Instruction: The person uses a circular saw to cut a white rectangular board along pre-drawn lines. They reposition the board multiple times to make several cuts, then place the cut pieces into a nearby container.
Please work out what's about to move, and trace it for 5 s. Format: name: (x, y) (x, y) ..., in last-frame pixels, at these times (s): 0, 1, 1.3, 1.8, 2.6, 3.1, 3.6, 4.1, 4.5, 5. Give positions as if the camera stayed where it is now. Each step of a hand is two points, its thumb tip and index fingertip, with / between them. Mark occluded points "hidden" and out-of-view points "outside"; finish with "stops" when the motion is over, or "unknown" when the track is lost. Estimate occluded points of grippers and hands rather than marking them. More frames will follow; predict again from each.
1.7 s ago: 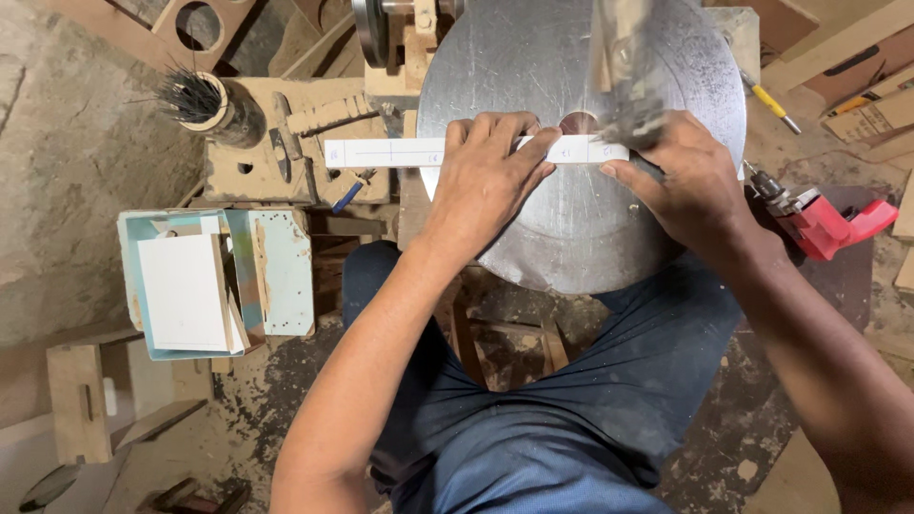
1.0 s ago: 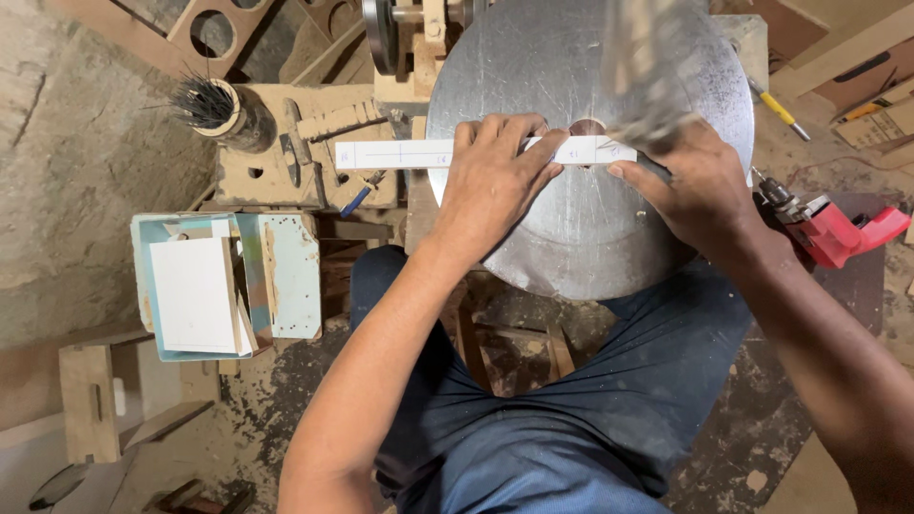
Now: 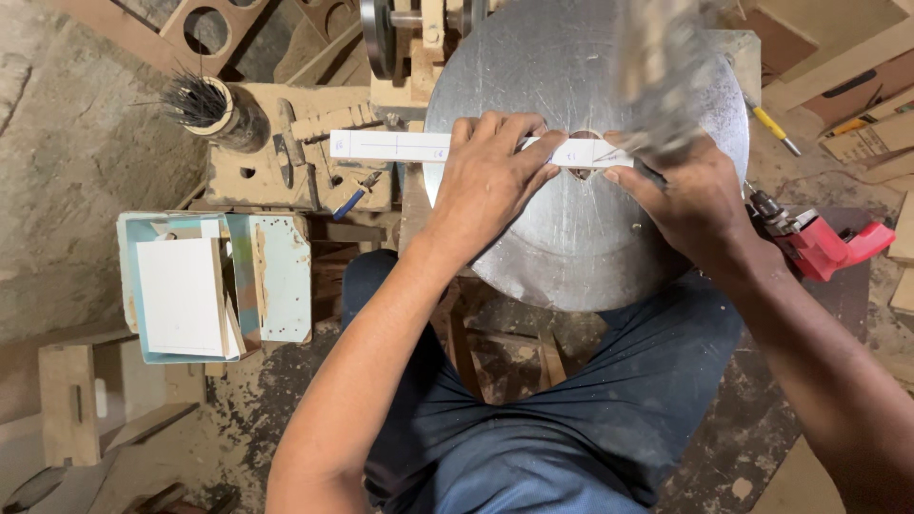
long white marked wooden strip: (454, 148) (439, 191) (485, 210) (488, 180) (484, 178) (484, 173) (481, 170) (480, 168) (481, 162) (483, 155)
small white wooden block: (611, 153) (629, 197) (615, 232) (621, 208) (620, 204) (621, 202) (617, 199) stops
left hand: (559, 172)/(561, 135) (551, 206)/(551, 168) (579, 234)/(583, 194) (573, 203)/(576, 168) (573, 198)/(572, 161) (573, 195)/(574, 156) (568, 195)/(570, 152) (569, 190)/(570, 151) stops
right hand: (613, 177)/(620, 153) (633, 217)/(628, 178) (623, 255)/(631, 231) (625, 232)/(627, 178) (622, 226)/(619, 174) (622, 227)/(622, 176) (616, 226)/(618, 174) (619, 221)/(619, 165) stops

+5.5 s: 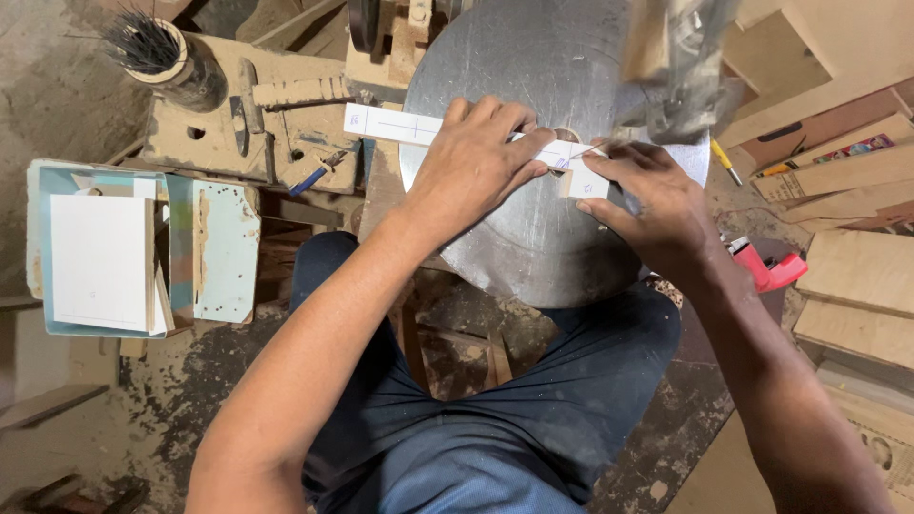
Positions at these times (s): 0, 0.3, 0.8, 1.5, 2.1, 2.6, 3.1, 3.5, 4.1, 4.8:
long white marked wooden strip: (457, 136) (459, 134) (461, 134) (270, 359) (264, 361) (251, 278) (306, 292) (309, 302) (288, 321) (276, 313)
small white wooden block: (587, 184) (588, 183) (593, 180) (335, 269) (100, 199) hidden hidden hidden hidden hidden
plywood sheet with one white face: (100, 263) (100, 263) (100, 263) (100, 263) (100, 263) (55, 266) (40, 255) (16, 278) (21, 255) (39, 253)
left hand: (547, 175)/(549, 135) (547, 173)/(549, 136) (553, 166)/(555, 129) (246, 320)/(206, 312) (195, 365)/(191, 358) (133, 268)/(106, 266) (69, 283)/(37, 275) outside outside outside
right hand: (585, 210)/(591, 161) (587, 210)/(599, 171) (593, 206)/(603, 165) (342, 286)/(327, 245) (94, 195)/(127, 197) (259, 291)/(250, 278) (318, 309)/(309, 294) (323, 321)/(310, 299) (308, 337)/(296, 310) (308, 335)/(289, 307)

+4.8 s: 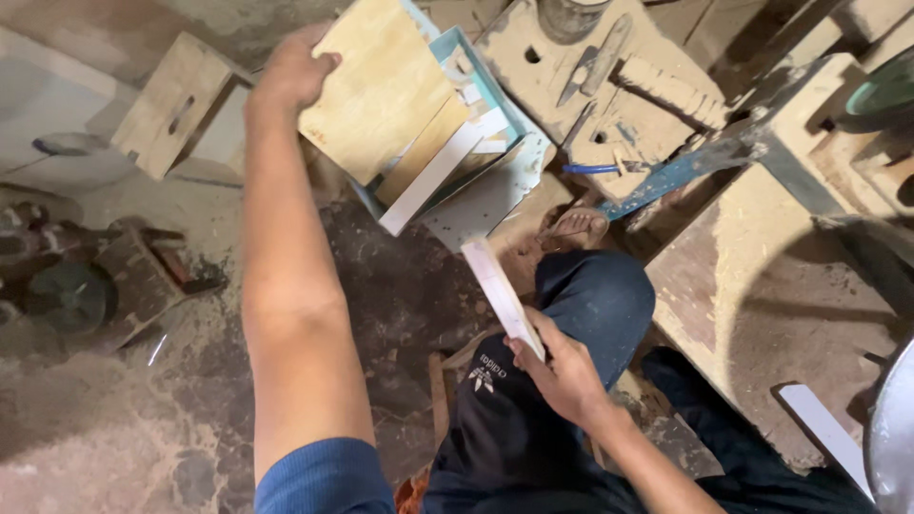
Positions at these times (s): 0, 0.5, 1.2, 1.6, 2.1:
long white marked wooden strip: (504, 301) (511, 306) (733, 469) (902, 497) (885, 453)
plywood sheet with one white face: (374, 86) (395, 100) (465, 154) stops
left hand: (341, 59)/(331, 21) (372, 90)/(342, 28) (720, 502)/(746, 480) outside (904, 509)/outside
right hand: (515, 345)/(517, 306) (529, 360)/(531, 325) outside/(739, 511) outside outside

